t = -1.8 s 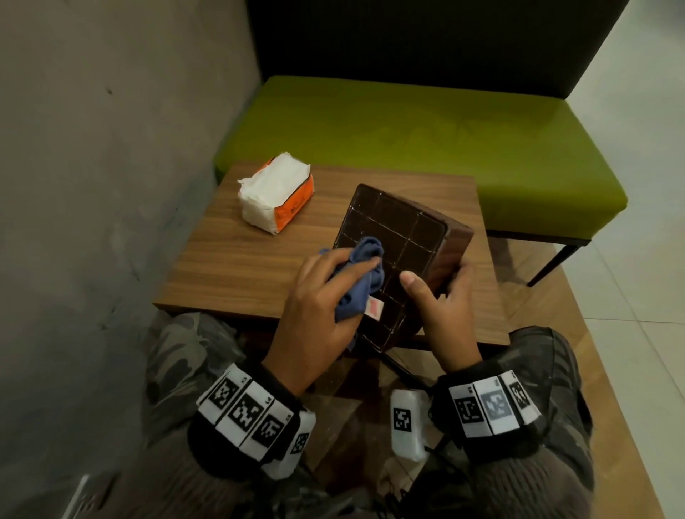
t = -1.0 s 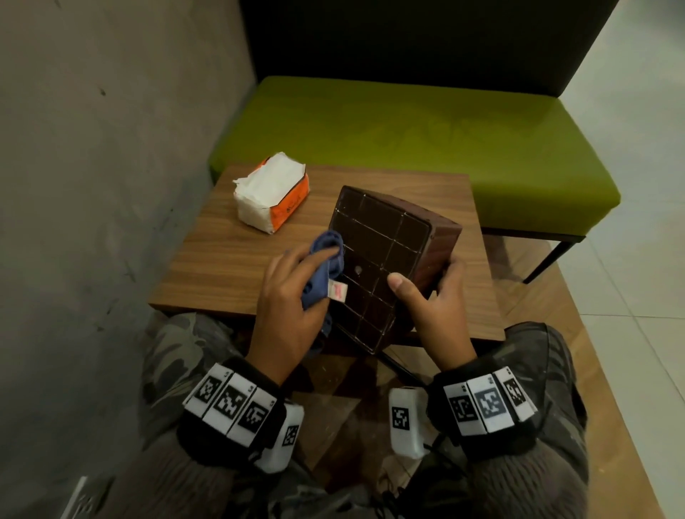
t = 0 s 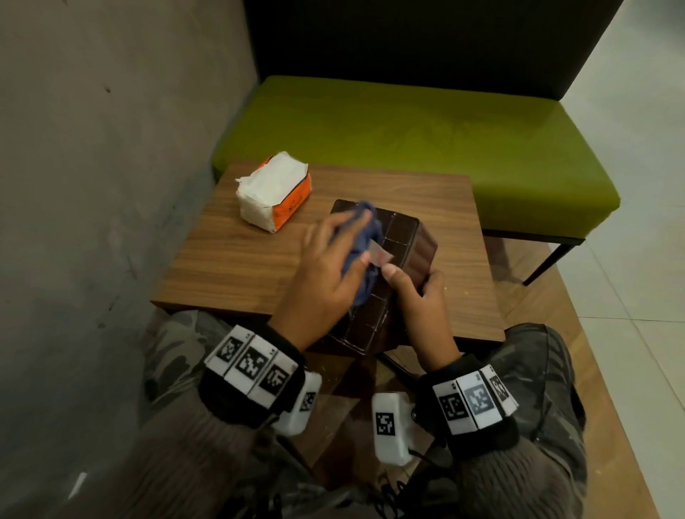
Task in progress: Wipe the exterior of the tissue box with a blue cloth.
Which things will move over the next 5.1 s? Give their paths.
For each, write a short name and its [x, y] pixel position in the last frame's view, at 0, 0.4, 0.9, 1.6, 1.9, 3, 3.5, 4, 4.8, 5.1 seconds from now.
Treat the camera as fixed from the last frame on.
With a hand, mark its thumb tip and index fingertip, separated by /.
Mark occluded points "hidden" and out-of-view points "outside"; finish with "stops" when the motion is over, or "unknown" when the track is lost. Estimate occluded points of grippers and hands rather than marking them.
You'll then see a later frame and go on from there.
brown plastic tissue box: [387, 273] [386, 273] [387, 267] [408, 264] [393, 261] [424, 257] [422, 267] [427, 263] stops
brown tissue box lid: [372, 273] [373, 268] [381, 252] [406, 246] [383, 266] [426, 237] [423, 251] stops
blue cloth: [362, 248] [349, 284] [358, 282] [342, 296] [301, 260] [276, 293] [303, 309] [334, 326] [359, 329] [341, 307]
left hand: [369, 254]/[369, 213] [353, 295]/[360, 259] [370, 311]/[388, 288] [350, 279]/[341, 266] [305, 216]/[308, 212] [250, 253]/[272, 255] [284, 264]/[299, 266] [322, 260]/[339, 270] [374, 285]/[375, 280] [364, 239]/[355, 244]
right hand: [387, 268]/[404, 262] [387, 263]/[408, 262] [387, 264]/[381, 292] [417, 266]/[410, 279] [389, 291]/[433, 255] [423, 254]/[422, 268] [423, 265]/[414, 289] [356, 321]/[329, 283] [362, 268]/[368, 273] [350, 331]/[347, 293]

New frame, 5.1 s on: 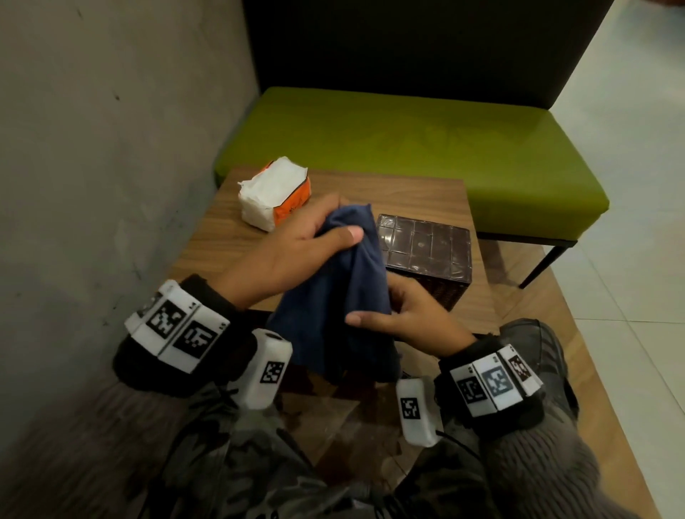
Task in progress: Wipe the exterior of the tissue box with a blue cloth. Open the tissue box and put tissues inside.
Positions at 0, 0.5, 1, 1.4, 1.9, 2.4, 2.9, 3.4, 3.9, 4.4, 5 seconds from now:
brown plastic tissue box: [425, 261] [425, 261] [425, 261] [425, 261] [425, 261] [425, 261] [425, 261] [425, 261] [425, 261] [425, 261] [399, 273]
brown tissue box lid: [424, 247] [424, 247] [424, 247] [424, 247] [424, 247] [424, 247] [424, 247] [424, 247] [424, 247] [424, 247] [401, 252]
blue cloth: [340, 294] [277, 223] [312, 291] [345, 319] [342, 319] [289, 307] [270, 284] [257, 228] [260, 250] [277, 260] [267, 256]
left hand: [362, 227]/[353, 233] [245, 104]/[238, 119] [236, 206]/[239, 210] [348, 276]/[349, 265] [347, 285]/[348, 272] [272, 252]/[271, 247] [222, 256]/[218, 247] [205, 210]/[197, 207] [222, 259]/[217, 246] [260, 260]/[256, 233] [394, 291]/[393, 211]
right hand: [349, 318]/[346, 283] [359, 339]/[359, 323] [400, 280]/[410, 257] [354, 290]/[349, 266] [371, 302]/[369, 243] [359, 308]/[362, 298] [336, 249]/[337, 249] [309, 210]/[308, 210] [312, 260]/[310, 258] [326, 240]/[332, 202] [417, 299]/[420, 225]

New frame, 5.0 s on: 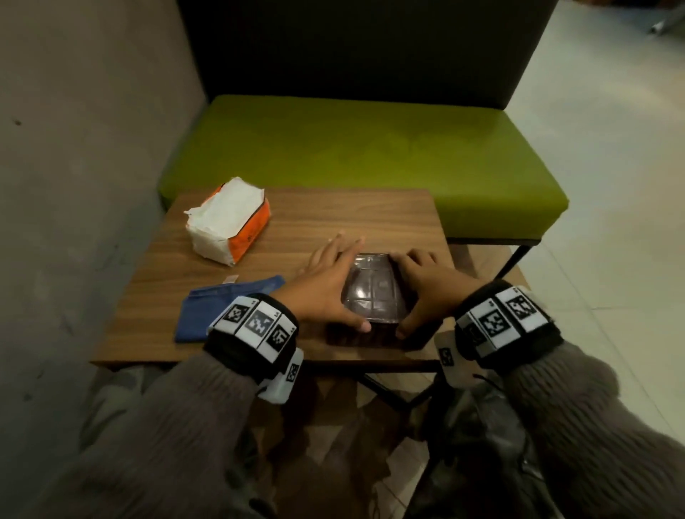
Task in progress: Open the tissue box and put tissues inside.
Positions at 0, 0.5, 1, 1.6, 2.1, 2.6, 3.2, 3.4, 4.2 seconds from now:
brown plastic tissue box: [375, 305] [362, 317] [361, 319] [361, 323] [363, 316] [366, 307] [356, 270] [354, 276] [353, 282]
brown tissue box lid: [375, 287] [363, 302] [361, 303] [359, 300] [341, 235] stops
left hand: [371, 330]/[362, 239] [344, 348]/[347, 263] [339, 345]/[347, 262] [335, 352]/[339, 263] [289, 224]/[289, 213] [295, 222]/[293, 216] [230, 191]/[238, 193] [242, 210]/[240, 205] [245, 215]/[234, 208]
right hand: [397, 335]/[392, 250] [391, 345]/[378, 262] [391, 345]/[375, 261] [398, 333]/[377, 260] [402, 320]/[412, 300] [394, 341]/[394, 334] [393, 283]/[386, 278] [376, 310]/[390, 276] [374, 323]/[378, 298]

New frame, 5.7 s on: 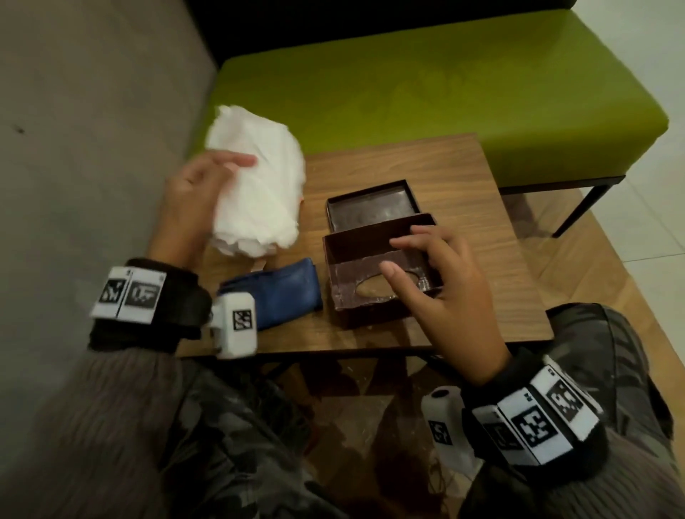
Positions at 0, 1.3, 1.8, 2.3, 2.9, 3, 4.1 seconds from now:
stack of white tissues: [255, 184] [394, 312] [383, 350] [385, 232] [380, 277] stops
stack of white tissues: hidden [244, 201] [244, 201] [244, 201] [244, 201] [244, 201] [254, 191]
left hand: [230, 172]/[251, 162] [360, 353]/[363, 312] [346, 353]/[343, 310] [349, 231]/[322, 196] [359, 264]/[346, 247] [369, 269]/[358, 267] [267, 218]/[257, 195]
right hand: [388, 267]/[392, 243] [401, 317]/[414, 272] [415, 316]/[405, 288] [423, 221]/[440, 183] [405, 262]/[402, 230] [384, 266]/[387, 244] [365, 318]/[362, 285]

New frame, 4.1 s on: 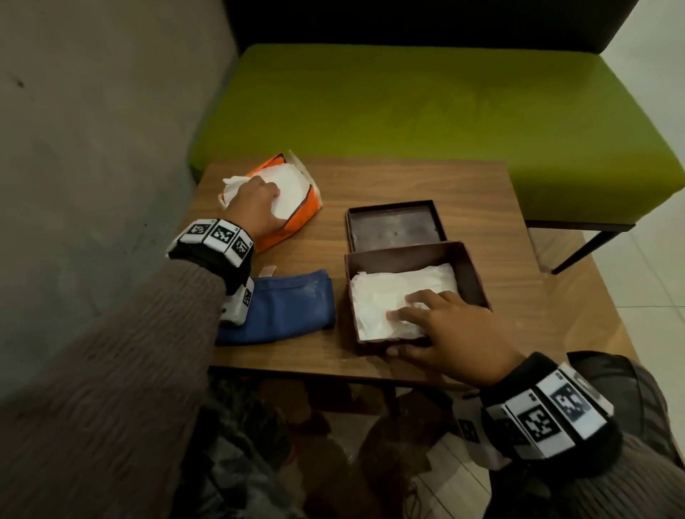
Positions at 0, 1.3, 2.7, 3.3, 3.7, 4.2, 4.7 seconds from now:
orange tissue packet: [276, 201] [282, 216] [275, 208] stops
stack of white tissues: [401, 300] [401, 300] [476, 310] hidden hidden hidden hidden
stack of white tissues: [273, 188] [278, 170] [404, 366] [384, 387] [400, 351] [408, 333] [422, 271]
left hand: [283, 219]/[275, 192] [253, 159]/[247, 160] [420, 367]/[406, 318] [417, 404]/[411, 357] [360, 340]/[366, 314] [364, 304]/[386, 299] [373, 265]/[366, 251]
right hand: [386, 346]/[382, 308] [385, 349]/[385, 310] [442, 296]/[401, 282] [392, 357]/[409, 302] [429, 350]/[425, 311] [444, 324]/[435, 296] [459, 259]/[464, 251]

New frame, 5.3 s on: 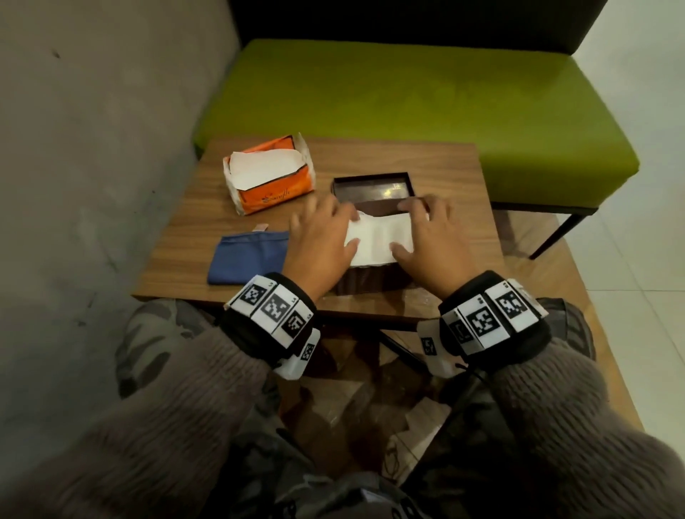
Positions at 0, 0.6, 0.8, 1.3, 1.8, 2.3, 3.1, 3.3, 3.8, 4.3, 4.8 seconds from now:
stack of white tissues: [377, 239] [384, 237] [378, 244] [377, 244] [377, 244] [378, 244] [376, 246] [376, 246] [401, 240] stops
stack of white tissues: [265, 167] [265, 167] [265, 167] [270, 163] [267, 167] [266, 168] [261, 149] [252, 144] [327, 241] [346, 278] [341, 292]
left hand: [360, 233]/[356, 212] [359, 250]/[356, 257] [296, 180]/[302, 180] [278, 172]/[273, 179] [282, 185]/[275, 176] [277, 185]/[274, 183] [246, 123]/[249, 111] [233, 122]/[242, 125] [301, 222]/[324, 220] [313, 260]/[323, 255] [330, 259]/[359, 269]
right hand: [392, 244]/[403, 207] [366, 255]/[364, 254] [368, 255]/[366, 248] [368, 251]/[362, 243] [366, 249]/[360, 239] [365, 249]/[361, 241] [365, 253]/[369, 235] [364, 253]/[371, 232] [368, 214]/[343, 222] [386, 265]/[388, 250] [317, 299]/[325, 271]

